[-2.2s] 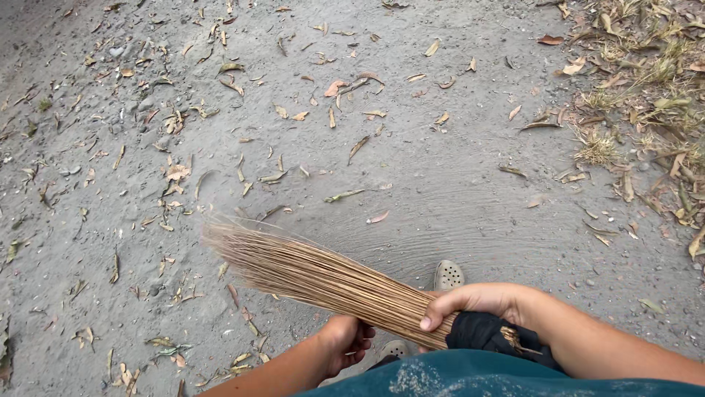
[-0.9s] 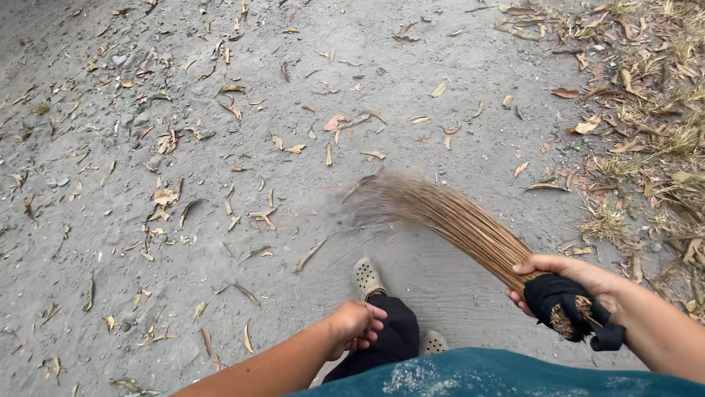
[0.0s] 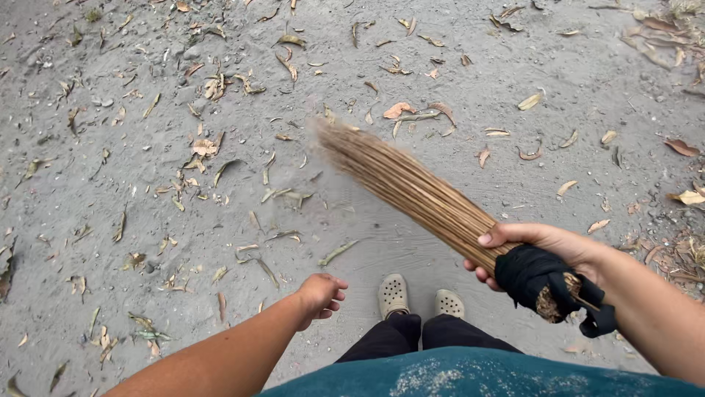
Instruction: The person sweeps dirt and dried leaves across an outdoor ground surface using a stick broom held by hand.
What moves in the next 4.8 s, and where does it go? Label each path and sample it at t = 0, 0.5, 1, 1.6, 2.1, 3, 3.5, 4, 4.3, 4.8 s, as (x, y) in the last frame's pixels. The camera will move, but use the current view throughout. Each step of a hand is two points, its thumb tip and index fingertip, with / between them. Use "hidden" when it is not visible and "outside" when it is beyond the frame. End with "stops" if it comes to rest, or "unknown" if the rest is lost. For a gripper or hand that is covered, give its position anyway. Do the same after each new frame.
stick broom with black wrapped handle: (452, 221) (426, 191) (454, 182) outside outside outside outside outside outside (40, 345)
left hand: (339, 285)/(347, 288) (373, 381)/(379, 374) (383, 358)/(387, 345) outside outside outside outside outside outside (42, 321)/(46, 305)
right hand: (484, 239)/(473, 249) (433, 211)/(442, 217) (478, 193)/(480, 194) outside outside outside outside outside outside (14, 330)/(36, 314)

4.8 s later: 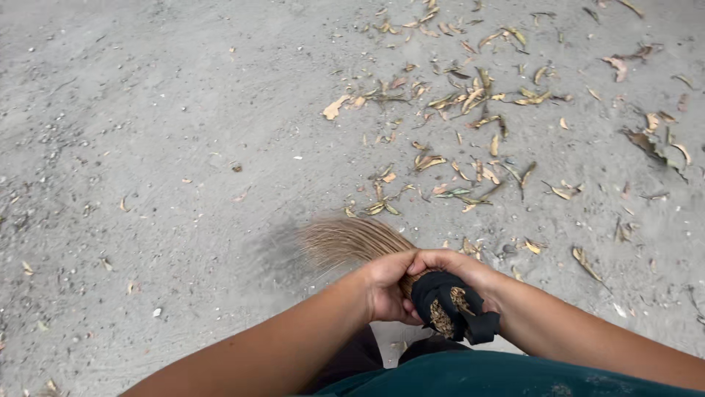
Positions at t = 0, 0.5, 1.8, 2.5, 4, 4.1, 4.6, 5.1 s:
stick broom with black wrapped handle: (391, 256) (515, 238) (551, 254) (595, 266) (397, 145) (331, 143) (284, 152) (269, 138)
left hand: (427, 259)/(436, 275) (556, 250)/(539, 268) (584, 278)/(572, 299) (656, 311)/(638, 336) (426, 157)/(390, 166) (358, 145)/(331, 168) (299, 160)/(309, 169) (293, 142)/(298, 161)
right hand: (408, 266)/(406, 287) (548, 274)/(543, 301) (578, 292)/(565, 314) (654, 327)/(646, 357) (405, 176)/(399, 204) (343, 166)/(340, 190) (290, 163)/(288, 182) (284, 148)/(284, 166)

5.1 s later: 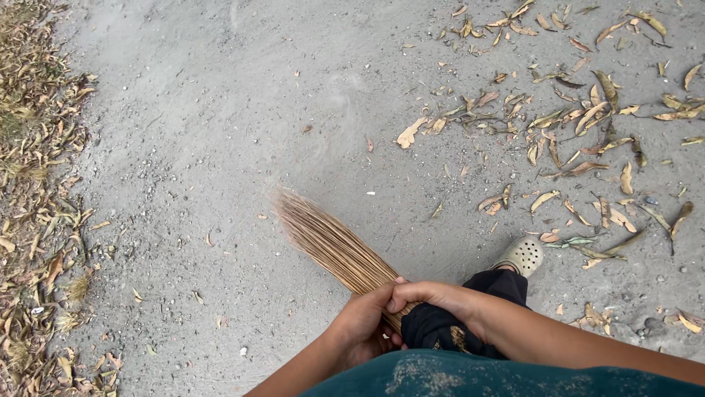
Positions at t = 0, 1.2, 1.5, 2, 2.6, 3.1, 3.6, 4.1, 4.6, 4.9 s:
stick broom with black wrapped handle: (369, 276) outside (684, 119) (696, 57) (322, 68) outside outside outside outside outside
left hand: (398, 278)/(404, 300) outside outside outside (333, 72)/(340, 85) outside/(443, 11) outside outside outside/(476, 3) outside/(435, 13)
right hand: (392, 300)/(392, 320) outside/(686, 138) outside outside (331, 67)/(330, 84) outside/(408, 21) outside outside outside outside

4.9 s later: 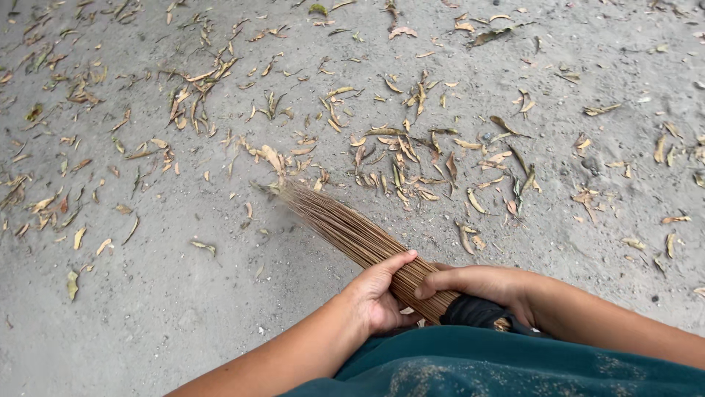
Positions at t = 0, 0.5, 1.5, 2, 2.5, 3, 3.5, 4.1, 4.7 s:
stick broom with black wrapped handle: (399, 267) outside (460, 349) (462, 342) (377, 246) (386, 223) (472, 278) (350, 230) (510, 339)
left hand: (413, 251)/(423, 264) outside (423, 359)/(416, 364) (426, 357)/(416, 361) (363, 289)/(364, 293) (393, 294)/(384, 269) (442, 324)/(448, 327) (368, 269)/(363, 262) (473, 364)/(471, 372)
right hand: (418, 286)/(416, 293) outside (438, 322)/(414, 335) (442, 323)/(420, 331) (357, 247)/(349, 265) (374, 237)/(398, 227) (449, 273)/(466, 280) (342, 240)/(349, 234) (480, 322)/(468, 329)

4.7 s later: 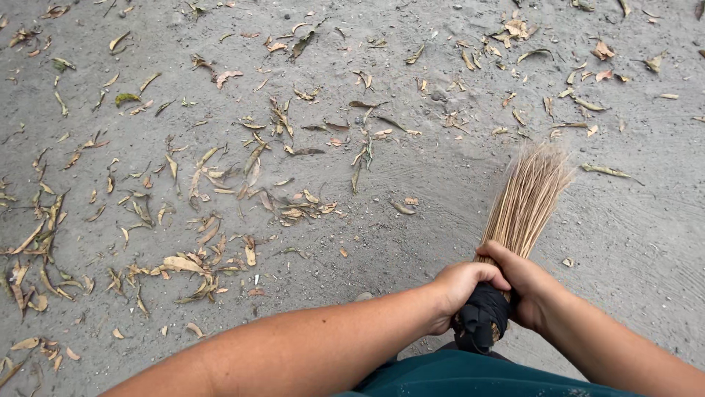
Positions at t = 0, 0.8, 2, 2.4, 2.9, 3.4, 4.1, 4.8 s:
stick broom with black wrapped handle: (507, 243) (393, 228) (514, 156) (452, 188) (396, 214) (517, 327) outside (454, 302)
left hand: (502, 281)/(503, 288) (438, 251)/(433, 256) (470, 183)/(473, 193) (406, 215)/(411, 221) (340, 257)/(346, 261) (375, 263)/(380, 267) (414, 370)/(416, 371) (412, 303)/(418, 313)
right hand: (478, 249)/(473, 261) (392, 244)/(396, 245) (534, 180)/(515, 168) (465, 215)/(460, 184) (404, 243)/(412, 224) (512, 373)/(528, 359) outside (449, 360)/(475, 318)

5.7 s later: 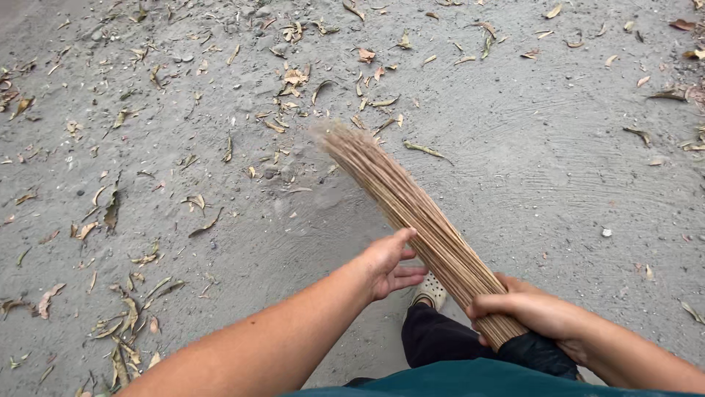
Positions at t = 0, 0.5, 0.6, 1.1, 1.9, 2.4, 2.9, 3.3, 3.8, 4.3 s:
stick broom with black wrapped handle: (449, 259) (438, 182) (413, 181) (483, 104) (413, 71) (480, 35) (473, 37) (422, 99) (416, 136) (429, 89)
left hand: (414, 231)/(415, 237) (417, 202)/(419, 227) (425, 177)/(442, 207) (503, 94)/(511, 124) (425, 74)/(435, 89) (507, 42)/(512, 61) (510, 38)/(520, 53) (445, 94)/(460, 101) (444, 127)/(462, 135) (466, 82)/(475, 107)
right hand: (469, 304)/(476, 298) (443, 200)/(446, 213) (430, 188)/(435, 206) (496, 109)/(500, 134) (415, 64)/(419, 83) (496, 31)/(492, 47) (520, 25)/(498, 38) (463, 79)/(439, 92) (449, 126)/(437, 137) (484, 85)/(471, 91)

